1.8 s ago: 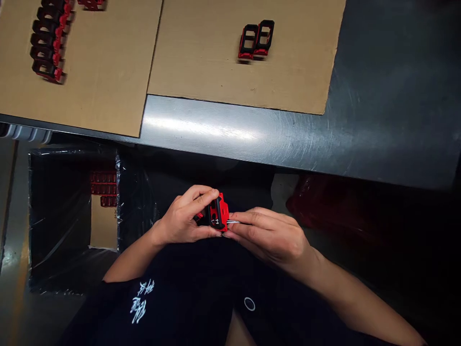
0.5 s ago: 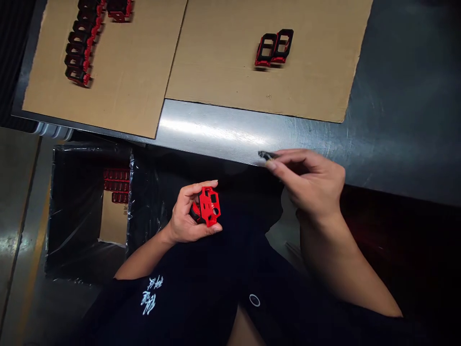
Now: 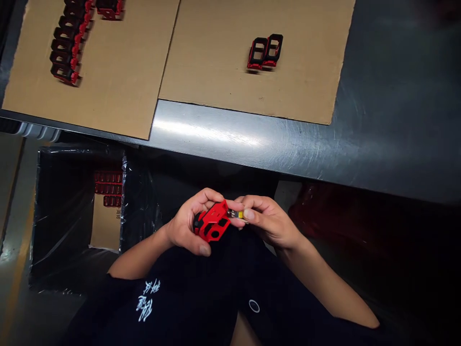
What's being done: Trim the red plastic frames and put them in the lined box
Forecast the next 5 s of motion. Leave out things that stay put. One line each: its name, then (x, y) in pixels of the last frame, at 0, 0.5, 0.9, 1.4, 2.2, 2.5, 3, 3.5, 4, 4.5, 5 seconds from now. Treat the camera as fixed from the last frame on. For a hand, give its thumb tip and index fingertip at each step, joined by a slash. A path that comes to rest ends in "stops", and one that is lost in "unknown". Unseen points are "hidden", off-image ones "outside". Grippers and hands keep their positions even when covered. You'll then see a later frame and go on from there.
metal nail clipper: (237, 214) (236, 216) (235, 217) (243, 230) (264, 181) (280, 126) (285, 121) stops
red and black plastic frame: (215, 222) (213, 210) (212, 202) (227, 220) (210, 208) (205, 212) (219, 221) (220, 223) (219, 224) stops
red and black plastic frame: (198, 223) (201, 223) (203, 224) (205, 224) (196, 212) (190, 219) (197, 222) (204, 226) stops

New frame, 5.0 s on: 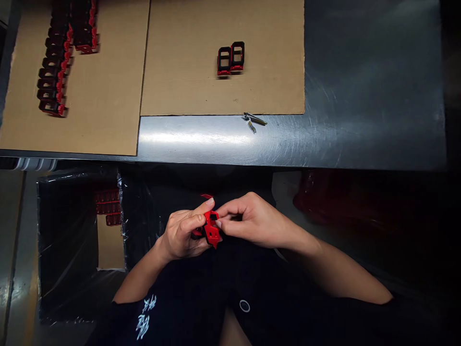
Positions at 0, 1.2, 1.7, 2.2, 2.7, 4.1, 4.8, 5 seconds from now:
left hand: (224, 245)/(207, 216) (224, 246)/(211, 212) (221, 244)/(211, 213) (222, 248)/(211, 213) (222, 250)/(211, 214) (221, 257)/(213, 216) stops
right hand: (220, 224)/(212, 231) (218, 216)/(218, 230) (218, 218)/(223, 234) (220, 220)/(227, 237) (218, 220)/(228, 234) (222, 221)/(237, 234) (223, 222)/(230, 236) (218, 222)/(232, 232)

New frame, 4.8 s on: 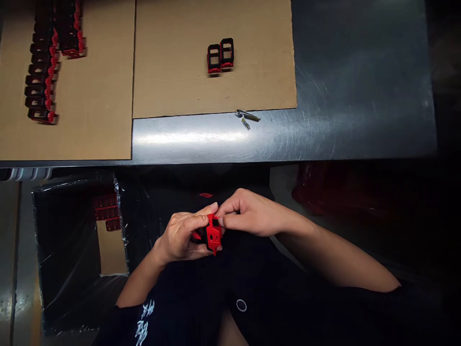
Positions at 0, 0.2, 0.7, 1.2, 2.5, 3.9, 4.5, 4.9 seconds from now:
red and black plastic frame: (213, 235) (214, 235) (210, 232) (211, 231) (212, 234) (202, 218) (197, 216) (195, 211)
red and black plastic frame: (197, 236) (196, 236) (195, 233) (195, 233) (196, 235) (193, 223) (191, 223) (190, 220)
left hand: (223, 256)/(211, 216) (223, 256)/(211, 216) (224, 255)/(207, 213) (225, 253)/(207, 213) (223, 256)/(207, 217) (216, 246)/(200, 196) (216, 240)/(194, 192) (213, 234)/(190, 190)
right hand: (222, 222)/(229, 235) (216, 221)/(231, 231) (217, 217)/(218, 224) (218, 229)/(222, 231) (222, 227)/(225, 243) (207, 222)/(214, 224) (210, 231)/(208, 219) (209, 223)/(211, 211)

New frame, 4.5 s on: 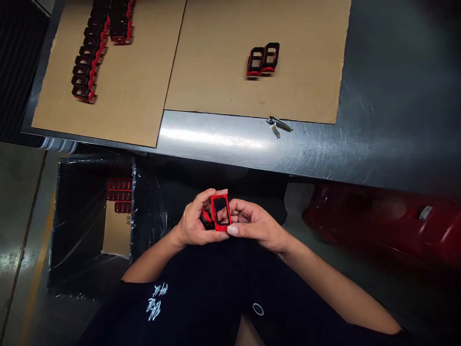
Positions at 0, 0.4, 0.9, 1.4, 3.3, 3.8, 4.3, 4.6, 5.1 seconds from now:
red and black plastic frame: (220, 211) (221, 207) (223, 201) (197, 212) hidden hidden (115, 206) stops
red and black plastic frame: (206, 218) (205, 216) (199, 214) (179, 217) hidden (99, 213) (212, 196) (223, 196) (230, 202)
left hand: (227, 241)/(214, 189) (225, 234)/(211, 186) (215, 226)/(209, 189) (191, 228)/(193, 206) unknown
right hand: (226, 230)/(223, 218) (227, 222)/(228, 211) (226, 212)/(223, 196) (200, 219)/(191, 208) (204, 198)/(212, 196) (200, 202)/(206, 200) (202, 211)/(209, 209) (219, 213)/(228, 216) (224, 213)/(228, 218)

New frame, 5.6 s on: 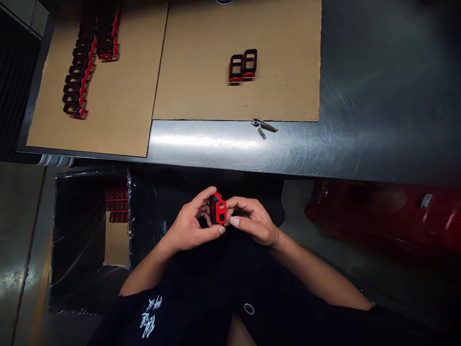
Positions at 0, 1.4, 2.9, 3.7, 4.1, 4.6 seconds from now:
red and black plastic frame: (219, 210) (216, 217) (209, 214) (210, 216) (208, 214) (203, 211)
left hand: (224, 228)/(218, 188) (219, 234)/(219, 194) (220, 226)/(212, 188) (221, 239)/(214, 197) (220, 226)/(209, 192) (217, 216)/(201, 190)
right hand: (230, 219)/(220, 214) (222, 196)/(228, 217) (215, 227)/(211, 229) (212, 223)/(210, 218) (217, 219)/(215, 213) (217, 221)/(207, 208)

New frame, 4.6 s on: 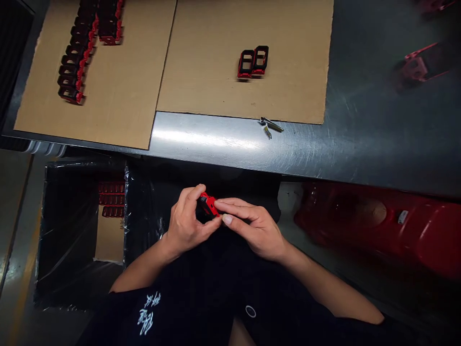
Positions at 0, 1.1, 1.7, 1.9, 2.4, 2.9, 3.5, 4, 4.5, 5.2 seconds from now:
red and black plastic frame: (207, 207) (213, 211) (221, 226) (218, 228) (217, 218) (217, 218) (220, 219) (218, 219) (221, 207) (214, 205)
left hand: (220, 212)/(206, 185) (224, 220)/(214, 188) (216, 236)/(234, 203) (217, 238)/(232, 204) (227, 242)/(222, 193) (223, 234)/(222, 191) (224, 241)/(225, 195) (223, 236)/(226, 191) (178, 193)/(189, 210) (223, 222)/(210, 186)
right hand: (222, 217)/(213, 204) (226, 215)/(225, 207) (224, 232)/(225, 235) (228, 232)/(226, 238) (231, 219)/(228, 218) (221, 226)/(219, 223) (225, 191)/(224, 209) (225, 224)/(221, 216) (223, 220)/(222, 217) (238, 193)/(226, 190)

